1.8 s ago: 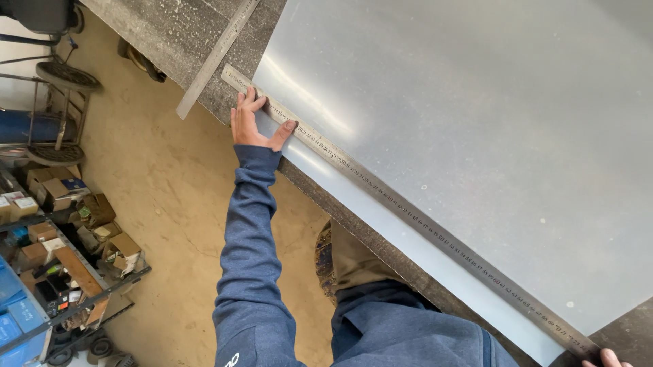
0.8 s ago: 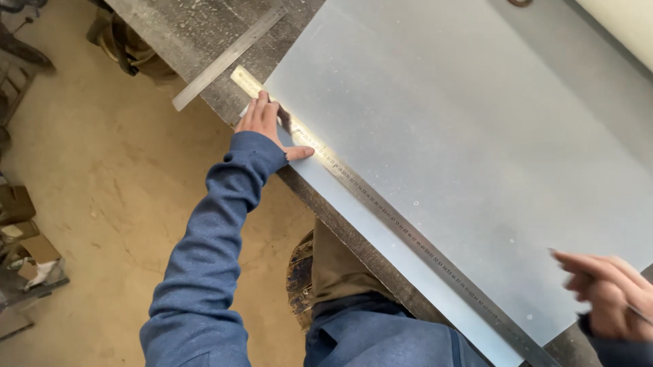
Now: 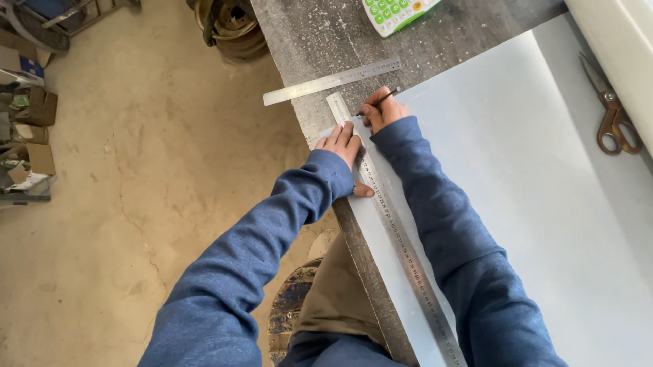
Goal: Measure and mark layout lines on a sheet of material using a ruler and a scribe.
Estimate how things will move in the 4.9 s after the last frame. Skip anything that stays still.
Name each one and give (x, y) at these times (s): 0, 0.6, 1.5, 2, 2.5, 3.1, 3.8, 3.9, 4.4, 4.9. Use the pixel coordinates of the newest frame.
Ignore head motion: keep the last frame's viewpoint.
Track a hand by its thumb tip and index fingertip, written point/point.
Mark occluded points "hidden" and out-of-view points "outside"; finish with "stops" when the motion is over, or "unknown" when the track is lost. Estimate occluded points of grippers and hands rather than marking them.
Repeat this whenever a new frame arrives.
long steel ruler: (400, 243) (401, 241) (404, 245) (410, 253) (411, 262) (415, 275) (427, 303) (425, 304) (429, 310) (439, 320)
dark metal nail scribe: (380, 101) (368, 103) (390, 141) (403, 168) (401, 169) (424, 223) (430, 238) (430, 240) (465, 308) (465, 303)
left hand: (371, 197)/(355, 146) (376, 195)/(356, 144) (378, 196)/(357, 143) (380, 194)/(357, 141) (391, 214)/(374, 174) (396, 214)/(371, 175) (420, 286)/(402, 244) (421, 291)/(402, 244) (420, 289)/(400, 242) (441, 340)/(426, 294)
right hand: (362, 107)/(366, 105) (353, 114)/(358, 107) (373, 149)/(378, 144) (383, 174)/(389, 168) (381, 174)/(388, 169) (409, 221)/(414, 223) (409, 240)/(416, 236) (409, 240)/(416, 237) (437, 297)/(445, 297) (440, 300)/(449, 297)

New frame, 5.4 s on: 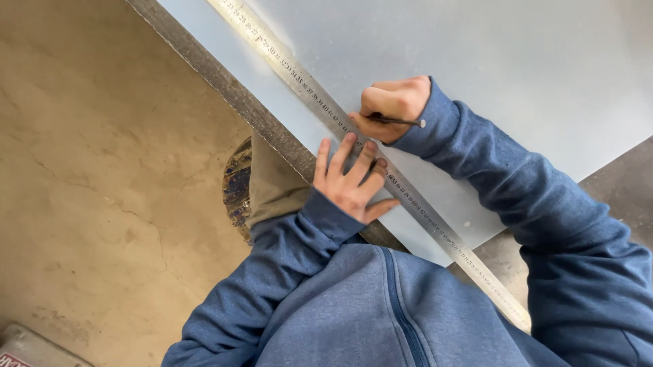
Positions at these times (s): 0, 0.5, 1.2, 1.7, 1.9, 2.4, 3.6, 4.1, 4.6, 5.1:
long steel ruler: (355, 138) (349, 131) (355, 136) (354, 136) (356, 133) (354, 136) (368, 154) (373, 156) (374, 154) (372, 159)
dark metal nail scribe: (391, 120) (428, 164) (422, 155) (441, 171) (431, 148) (369, 95) (443, 199) (472, 223) (487, 236) (479, 236)
left hand: (401, 201)/(382, 164) (404, 193)/(382, 163) (406, 193)/(383, 164) (406, 191)/(382, 163) (407, 192)/(383, 164) (407, 194)/(383, 164) (419, 242)/(426, 211) (419, 238)/(426, 207) (426, 242)/(426, 205) (444, 268)/(451, 240)
right hand: (352, 116)/(375, 119) (383, 147)/(405, 156) (379, 140)/(400, 150) (393, 156)/(417, 164) (389, 150)/(410, 155) (348, 114)/(365, 115) (411, 181)/(422, 183) (435, 201)/(445, 205) (449, 219)/(467, 224) (448, 216)/(468, 223)

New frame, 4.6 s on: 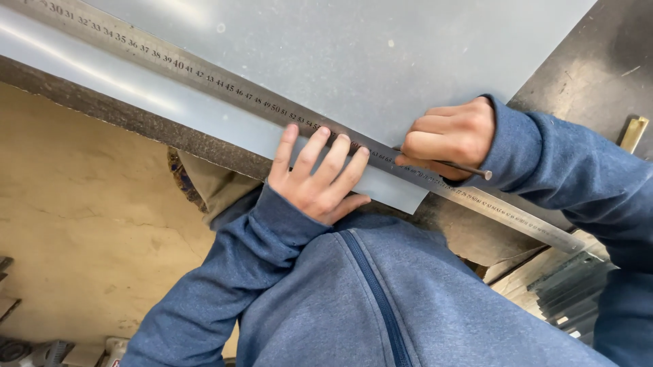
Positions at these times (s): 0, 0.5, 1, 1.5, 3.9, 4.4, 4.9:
long steel ruler: (273, 107) (279, 113) (283, 115) (277, 114) (326, 64) (310, 61) (255, 61)
dark metal nail scribe: (449, 164) (441, 166) (478, 184) (498, 191) (530, 171) (532, 168) (520, 175)
left hand: (377, 194)/(365, 149) (411, 215)/(414, 177) (413, 219)/(413, 174) (412, 213)/(413, 174) unknown
right hand: (395, 158)/(423, 155) (394, 154)/(424, 152) (430, 171)/(455, 170) (450, 181)/(476, 179) (515, 159)/(507, 163) (515, 155)/(509, 160) (504, 164)/(495, 158)

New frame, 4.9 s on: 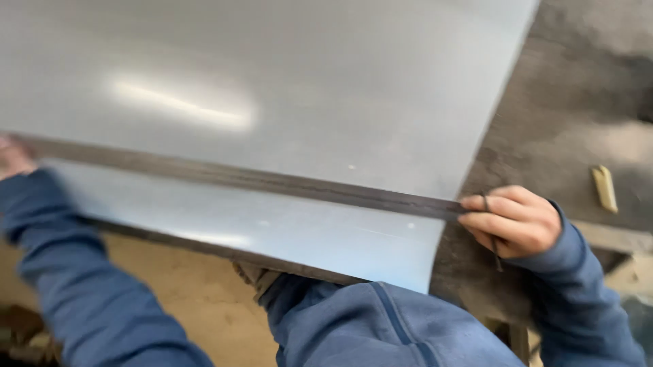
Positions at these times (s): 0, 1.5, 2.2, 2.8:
long steel ruler: (260, 181) (239, 167) (239, 174) (239, 177)
dark metal nail scribe: (491, 230) (474, 201) (469, 235) (496, 239)
left hand: (4, 140)/(28, 142) (34, 111)/outside (28, 114)/outside outside
right hand: (474, 223)/(465, 219) (460, 222)/(449, 227) (446, 238)/(445, 231) (467, 251)/(468, 233)

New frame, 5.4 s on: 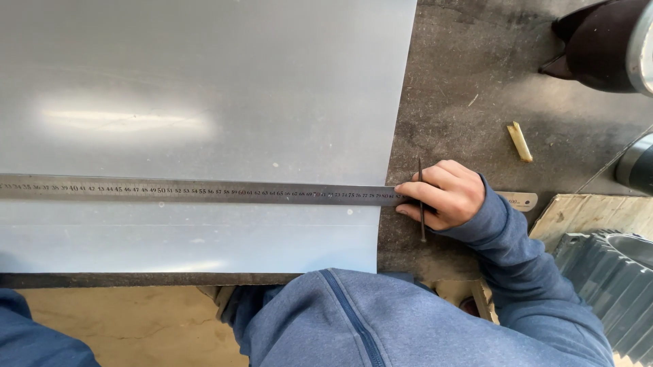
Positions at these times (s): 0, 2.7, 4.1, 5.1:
long steel ruler: (199, 190) (179, 193) (200, 187) (176, 187)
left hand: (55, 144)/outside outside outside unknown
right hand: (400, 202)/(403, 191) (401, 208)/(401, 188) (409, 199)/(409, 178) (399, 196)/(400, 185)

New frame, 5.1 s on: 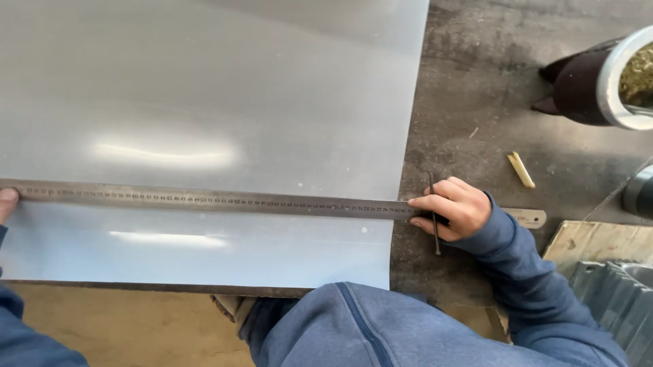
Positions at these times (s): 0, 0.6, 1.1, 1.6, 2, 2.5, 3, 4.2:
long steel ruler: (219, 201) (228, 202) (225, 206) (213, 189) (117, 181) (110, 188) (145, 191) (165, 196)
dark metal nail scribe: (434, 212) (432, 213) (439, 214) (180, 126) outside outside outside (6, 147)
right hand: (415, 215)/(416, 204) (412, 217)/(415, 204) (417, 222)/(411, 198) (155, 161)/(159, 157) outside outside outside (17, 175)/(10, 166)

